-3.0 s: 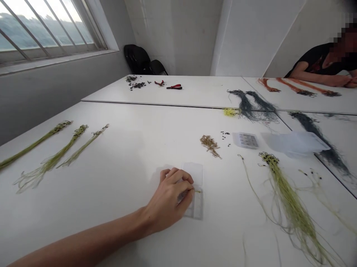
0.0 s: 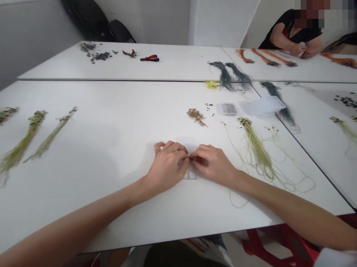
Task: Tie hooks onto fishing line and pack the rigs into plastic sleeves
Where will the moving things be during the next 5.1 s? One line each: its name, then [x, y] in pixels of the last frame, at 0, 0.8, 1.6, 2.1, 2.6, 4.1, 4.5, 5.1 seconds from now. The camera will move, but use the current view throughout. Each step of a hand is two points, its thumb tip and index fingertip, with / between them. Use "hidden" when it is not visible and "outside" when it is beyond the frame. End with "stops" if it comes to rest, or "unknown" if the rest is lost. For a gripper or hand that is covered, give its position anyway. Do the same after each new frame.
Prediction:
clear plastic rig case: [190, 168] [186, 168] [183, 167] [182, 167] [186, 166] [187, 167] [188, 168] [191, 159]
left hand: [185, 158]/[187, 165] [183, 156]/[187, 163] [183, 155]/[188, 161] [184, 153]/[189, 155] [183, 171]/[189, 161] [184, 171]/[189, 161] [184, 169]/[189, 155] [184, 163]/[187, 148]
right hand: [194, 161]/[193, 164] [193, 158]/[193, 164] [195, 158]/[194, 164] [195, 158]/[193, 165] [195, 157]/[193, 163] [194, 162]/[190, 162] [194, 162]/[192, 161] [197, 150]/[195, 150]

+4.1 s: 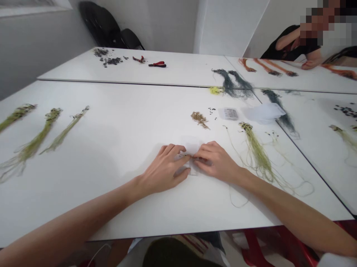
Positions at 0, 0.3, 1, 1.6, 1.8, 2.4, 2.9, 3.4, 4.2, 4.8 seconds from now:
clear plastic rig case: [191, 162] [192, 162] [194, 154] [190, 156] stops
thin yellow-green fishing line: hidden hidden hidden [231, 136] [229, 136] [207, 143] [219, 138] [236, 154] [244, 165] [240, 162]
left hand: [187, 168]/[192, 159] [187, 167]/[192, 154] [188, 161]/[190, 147] [172, 147]/[176, 138] [173, 148]/[176, 139] [206, 142]/[206, 147] [217, 141]/[223, 140] [225, 212]/[220, 220] [234, 239]/[242, 245] [230, 236]/[239, 243]
right hand: [197, 161]/[193, 160] [197, 161]/[195, 160] [200, 149]/[198, 150] [228, 127]/[226, 129] [225, 128]/[223, 130] [211, 144]/[209, 146] [226, 135]/[222, 137] [256, 105]/[254, 107] [248, 118]/[247, 117] [242, 124]/[241, 124]

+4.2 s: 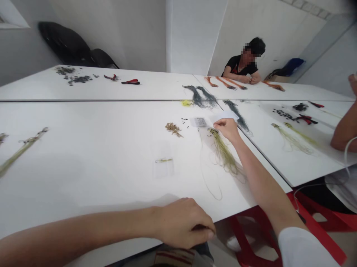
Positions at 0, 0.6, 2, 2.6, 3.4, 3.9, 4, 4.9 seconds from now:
thin yellow-green fishing line: [214, 167] [212, 165] [184, 144] [186, 141] [189, 142] [184, 149] stops
left hand: [209, 238]/[218, 242] [205, 236]/[214, 241] [183, 144]/[185, 149] [173, 132]/[175, 135] [173, 135]/[173, 140] [180, 145]/[181, 149] stops
right hand: [214, 126]/[214, 126] [211, 131]/[210, 132] [187, 146]/[187, 147] [189, 143]/[190, 144] [191, 140]/[191, 142] [189, 149]/[188, 149] [189, 152]/[187, 152] [187, 147]/[186, 147]

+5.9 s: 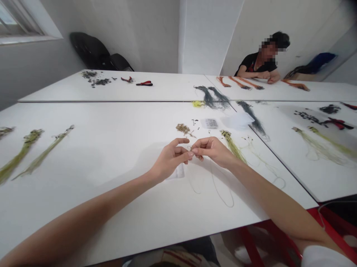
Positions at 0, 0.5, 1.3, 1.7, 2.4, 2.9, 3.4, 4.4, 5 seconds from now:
small brass hook: [191, 153] [191, 152] [186, 148] [186, 148] [184, 148] [185, 147] [185, 147] [187, 150] [189, 151]
left hand: [195, 153]/[190, 143] [193, 153]/[192, 147] [186, 148]/[186, 153] [185, 148]/[184, 153] [184, 147]/[183, 153] [184, 146]/[183, 152] [183, 145]/[183, 148] [185, 149]/[186, 154] [187, 152]/[191, 154]

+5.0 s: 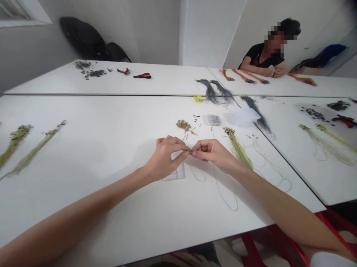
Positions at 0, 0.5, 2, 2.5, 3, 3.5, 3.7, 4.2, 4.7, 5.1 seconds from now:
small brass hook: [190, 151] [190, 151] [188, 150] [187, 150] [187, 142] [189, 150] [190, 152] [191, 152] [194, 149] [191, 149]
left hand: [188, 152]/[192, 154] [187, 152]/[191, 155] [187, 150]/[189, 154] [185, 150]/[187, 154] [182, 143]/[182, 151] [189, 150]/[188, 156] [190, 153]/[190, 159] [190, 151]/[193, 157] [196, 153]/[202, 155] [198, 158]/[201, 167]
right hand: [193, 154]/[193, 156] [193, 154]/[193, 155] [197, 152]/[196, 154] [196, 149]/[198, 150] [196, 155]/[199, 156] [197, 149]/[194, 148] [195, 153]/[194, 156] [194, 154]/[194, 156] [197, 145]/[198, 148] [195, 147]/[194, 154]

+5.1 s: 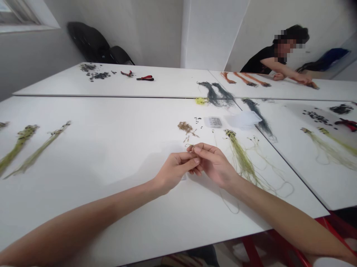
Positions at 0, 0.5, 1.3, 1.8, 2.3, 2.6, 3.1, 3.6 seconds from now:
left hand: [200, 159]/[203, 168] [197, 154]/[200, 165] [197, 155]/[203, 161] [188, 152]/[189, 157] [187, 150]/[191, 154] [188, 149]/[192, 152] [190, 150]/[191, 156] [190, 151]/[190, 159]
right hand: [197, 149]/[196, 155] [197, 148]/[194, 153] [201, 143]/[201, 146] [198, 146]/[198, 148] [193, 156]/[194, 159] stops

